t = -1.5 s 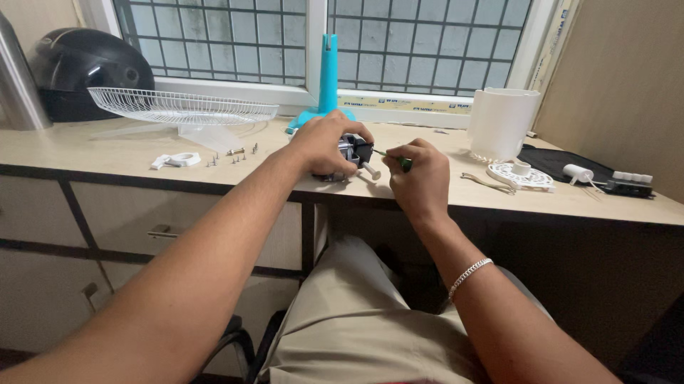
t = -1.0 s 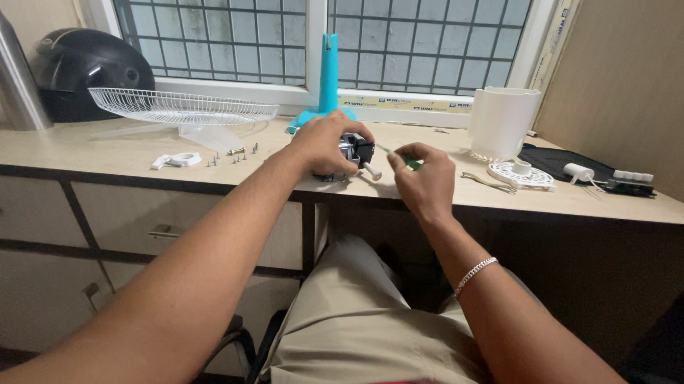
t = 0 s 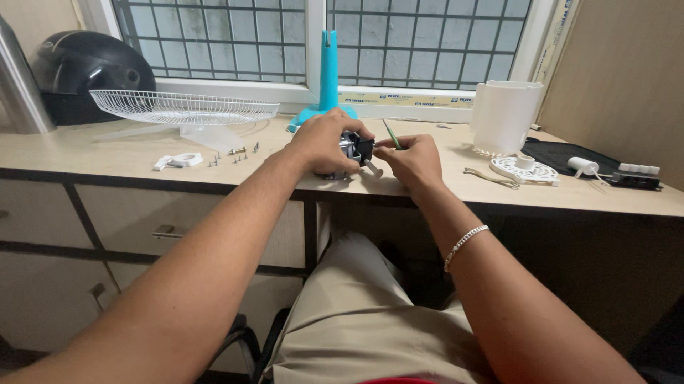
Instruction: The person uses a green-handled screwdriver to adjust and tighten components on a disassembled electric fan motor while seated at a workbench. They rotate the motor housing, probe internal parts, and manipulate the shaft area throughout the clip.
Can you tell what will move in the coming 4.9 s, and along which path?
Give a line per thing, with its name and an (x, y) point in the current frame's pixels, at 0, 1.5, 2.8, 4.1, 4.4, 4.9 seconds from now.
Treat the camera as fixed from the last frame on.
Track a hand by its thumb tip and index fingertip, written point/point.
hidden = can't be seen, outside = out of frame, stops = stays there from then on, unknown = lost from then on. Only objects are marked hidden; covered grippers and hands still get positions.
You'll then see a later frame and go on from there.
green-handled screwdriver: (394, 140) (468, 151) hidden (390, 134) (380, 132) (398, 128)
metal fan motor: (345, 151) (345, 152) (344, 151) (347, 109) (346, 104) (364, 114)
black gearbox cover with white knob shaft: (366, 154) (365, 156) (364, 156) (365, 81) (331, 65) (345, 81)
small metal screw: (375, 144) hidden hidden (453, 171) stops
left hand: (354, 171)/(368, 139) (351, 171)/(367, 140) (352, 178)/(358, 141) (366, 108)/(327, 77) (341, 74)/(337, 87) (362, 91)/(342, 99)
right hand: (375, 150)/(377, 147) (455, 162)/(462, 158) (427, 135)/(424, 147) (379, 127)/(380, 138) (355, 127)/(363, 126) (373, 142)/(382, 124)

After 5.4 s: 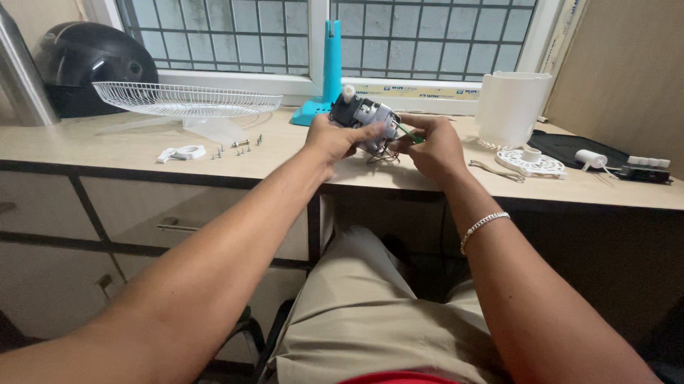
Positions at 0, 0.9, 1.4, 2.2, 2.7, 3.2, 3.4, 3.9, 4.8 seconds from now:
green-handled screwdriver: (409, 134) (420, 134) (431, 131) (408, 134) (407, 131) (388, 125) (405, 124) (401, 117) (419, 80)
metal fan motor: (367, 121) (376, 139) (375, 139) (370, 143) (368, 141) (369, 140) (369, 141) (371, 142) (382, 141)
black gearbox cover with white knob shaft: (345, 105) (352, 136) (355, 136) (359, 138) (360, 136) (359, 136) (359, 137) (359, 137) (374, 139)
left hand: (379, 128)/(366, 123) (383, 162)/(318, 132) (365, 145)/(358, 122) (349, 123)/(357, 124) (346, 122)/(355, 123) (356, 136)/(359, 122) (356, 136)/(359, 123) (358, 137)/(357, 125) (378, 155)/(365, 128)
right hand: (391, 148)/(393, 117) (419, 147)/(407, 119) (423, 142)/(419, 138) (382, 123)/(385, 131) (379, 122)/(383, 126) (390, 107)/(402, 125) (382, 118)/(398, 123) (381, 122)/(399, 108) (403, 75)/(409, 74)

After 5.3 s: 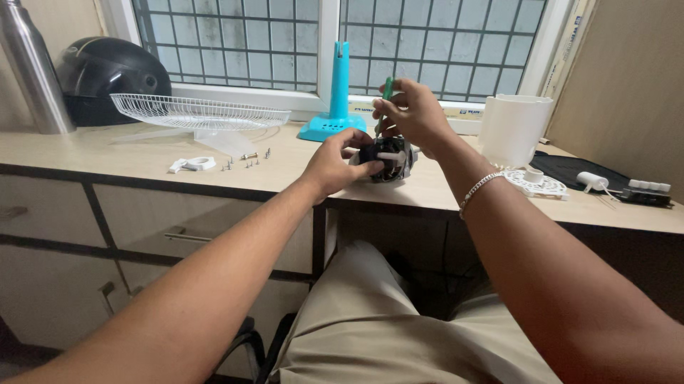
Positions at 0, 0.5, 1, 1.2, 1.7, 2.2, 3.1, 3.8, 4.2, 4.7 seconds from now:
green-handled screwdriver: (386, 99) (374, 101) (382, 101) (442, 94) (443, 251) (422, 258) (408, 130) (415, 134) (450, 132) (445, 152)
black gearbox cover with white knob shaft: (381, 157) (381, 157) (381, 156) (377, 155) (374, 155) (375, 155) (371, 158) (379, 159) (395, 146) (408, 151)
small white plastic gear: hidden hidden hidden hidden hidden hidden hidden (369, 154) (387, 138) (403, 142)
left hand: (380, 169)/(372, 145) (379, 165)/(375, 143) (376, 165)/(373, 143) (376, 164)/(372, 143) (372, 164)/(368, 143) (373, 164)/(372, 140) (363, 153)/(370, 142) stops
right hand: (376, 101)/(380, 92) (369, 100)/(365, 99) (379, 96)/(371, 97) (435, 93)/(424, 89) (438, 261)/(435, 280) (415, 266)/(419, 281) (377, 144)/(393, 151) (387, 162)/(404, 161) (419, 138)/(418, 148) (429, 160)/(421, 160)

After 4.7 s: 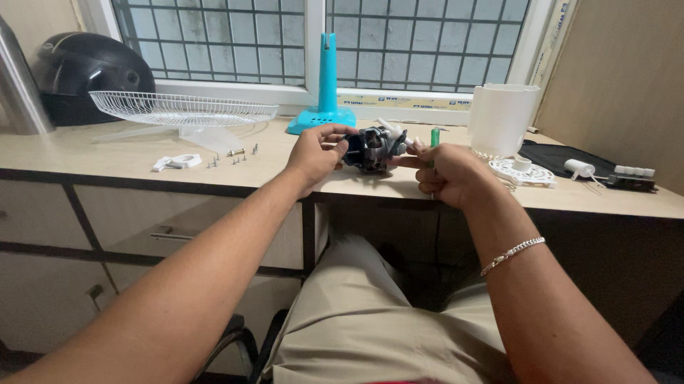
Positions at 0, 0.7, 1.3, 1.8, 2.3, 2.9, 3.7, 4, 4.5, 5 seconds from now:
green-handled screwdriver: (435, 142) (424, 132) (418, 134) (410, 134) (429, 130) (445, 132) (409, 136) (409, 137) (399, 137) (406, 133)
metal fan motor: (372, 150) (368, 138) stops
black gearbox cover with white knob shaft: (398, 142) (391, 127) (380, 137) (371, 141) (389, 130) (420, 110) (370, 141) (363, 135) (366, 135) (368, 131)
small white plastic gear: (392, 133) (386, 123) (371, 130) (361, 137) (338, 125) (329, 128) hidden hidden hidden hidden
left hand: (348, 145)/(357, 135) (355, 162)/(356, 139) (354, 137)/(352, 118) (358, 136)/(359, 133) (338, 122)/(344, 127) (326, 121)/(337, 123) (341, 122)/(357, 144) (339, 128)/(348, 136) (347, 133)/(357, 136) (346, 134)/(356, 139)
right hand: (419, 151)/(411, 150) (408, 130)/(395, 142) (397, 132)/(394, 140) (389, 139)/(387, 144) (412, 123)/(402, 133) (435, 119)/(418, 129) (389, 132)/(380, 148) (376, 146)/(378, 142) (374, 148)/(369, 151) (388, 139)/(376, 136)

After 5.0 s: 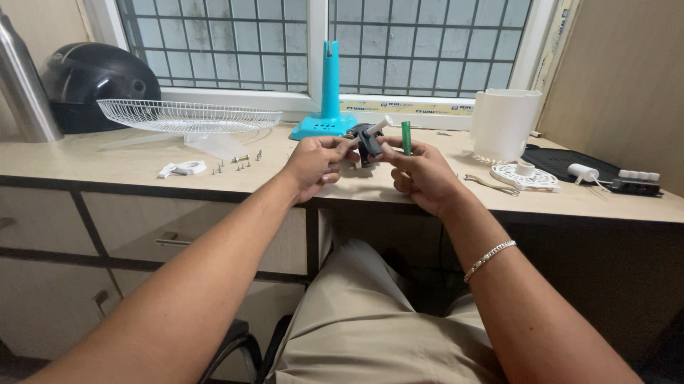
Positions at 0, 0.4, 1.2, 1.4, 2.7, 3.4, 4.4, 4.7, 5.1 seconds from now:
black gearbox cover with white knob shaft: (369, 140) (373, 148) (360, 151) (360, 150) (351, 155) (357, 154) (371, 149) stops
left hand: (347, 142)/(357, 148) (352, 145)/(355, 154) (369, 153)/(364, 148) (366, 156)/(362, 145) (348, 142)/(345, 157) (360, 140)/(349, 164) (340, 141)/(342, 141) (341, 137)/(331, 147) (345, 141)/(337, 140)

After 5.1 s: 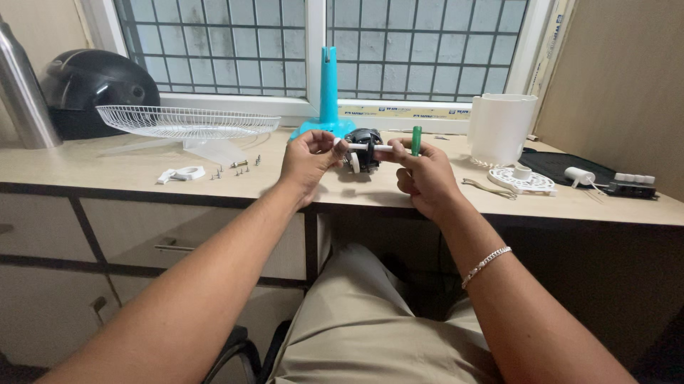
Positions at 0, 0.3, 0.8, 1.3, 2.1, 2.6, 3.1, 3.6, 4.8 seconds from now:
small white plastic gear: (338, 144) (349, 153) (355, 153) (355, 153) (336, 138) (334, 141) (339, 144) (347, 147) (339, 142)
left hand: (344, 143)/(336, 142) (358, 156)/(349, 150) (352, 157)/(355, 146) (351, 144)/(353, 154) (337, 137)/(335, 139) (330, 137)/(332, 140) (338, 142)/(330, 139) (345, 145)/(344, 142) (348, 145)/(344, 135)
right hand: (395, 142)/(388, 144) (388, 151)/(382, 149) (385, 154)/(377, 149) (384, 148)/(375, 155) (398, 141)/(388, 143) (391, 142)/(383, 146) (390, 143)/(382, 147) (387, 148)/(380, 150) (401, 141)/(394, 142)

